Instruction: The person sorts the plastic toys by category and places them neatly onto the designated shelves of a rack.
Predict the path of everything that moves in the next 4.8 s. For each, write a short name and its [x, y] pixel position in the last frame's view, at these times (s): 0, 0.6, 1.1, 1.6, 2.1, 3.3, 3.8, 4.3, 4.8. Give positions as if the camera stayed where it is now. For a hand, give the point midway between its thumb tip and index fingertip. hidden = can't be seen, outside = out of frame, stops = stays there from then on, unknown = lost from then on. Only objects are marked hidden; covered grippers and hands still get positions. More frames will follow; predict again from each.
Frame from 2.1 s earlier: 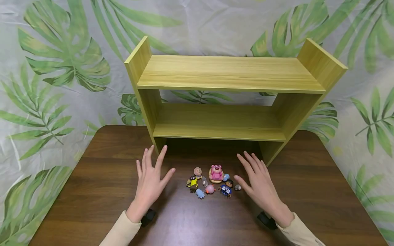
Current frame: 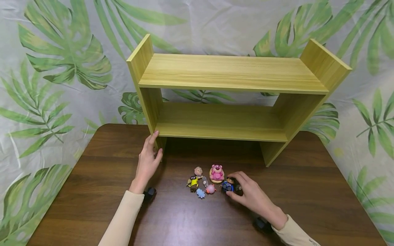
toy man in blue shirt: [228, 185] [225, 180] [221, 170] [216, 160] [207, 148] [183, 126] [176, 121] [171, 119] [169, 119]
right hand: [229, 183] [227, 177] [223, 168] [217, 158] [209, 146] [184, 125] [178, 119] [173, 117] [173, 117]

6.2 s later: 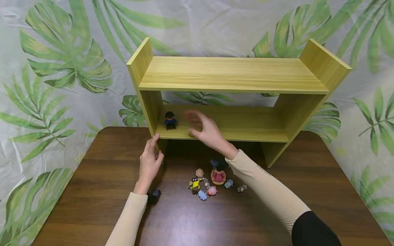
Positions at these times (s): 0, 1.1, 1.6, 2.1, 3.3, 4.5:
tiny gray animal figurine: [242, 188] [242, 188] [242, 188] [242, 188] [241, 188] [230, 181]
right hand: [189, 121] [216, 140] [224, 153] [229, 166] [239, 185] [230, 180]

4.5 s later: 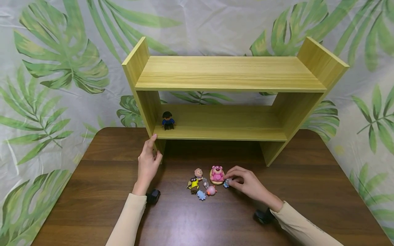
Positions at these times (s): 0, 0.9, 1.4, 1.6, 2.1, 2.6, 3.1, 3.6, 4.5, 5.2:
tiny gray animal figurine: [228, 180] [219, 170] [215, 163] [213, 160] [208, 150] [203, 141] [199, 134] [194, 127] [188, 121] [187, 122]
right hand: [229, 179] [218, 169] [215, 162] [212, 159] [209, 150] [204, 140] [200, 133] [194, 126] [190, 121] [189, 121]

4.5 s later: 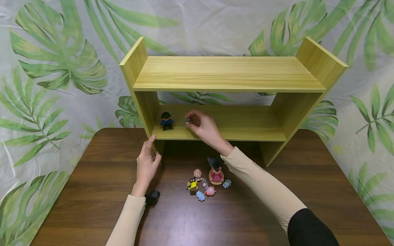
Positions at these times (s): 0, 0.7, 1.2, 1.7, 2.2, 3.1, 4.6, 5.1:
right hand: [189, 121] [187, 121] [194, 121] [204, 127] [216, 135] [226, 151] [229, 180] [228, 182]

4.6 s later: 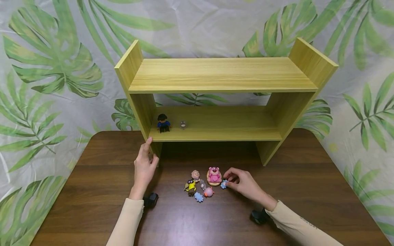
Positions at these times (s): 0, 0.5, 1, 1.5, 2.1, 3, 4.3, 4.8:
small light blue figurine: [224, 184] [225, 183] [226, 181] [226, 176] [224, 171] [218, 157] [209, 135] [206, 130]
right hand: [227, 180] [226, 182] [227, 180] [226, 174] [225, 170] [219, 155] [211, 134] [207, 129]

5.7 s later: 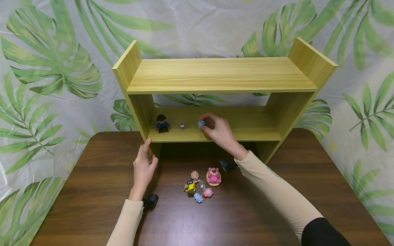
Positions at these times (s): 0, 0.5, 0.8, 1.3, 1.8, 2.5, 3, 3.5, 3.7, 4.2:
right hand: [202, 123] [201, 123] [204, 123] [214, 127] [221, 137] [225, 149] [222, 161] [219, 169] [218, 172] [215, 174]

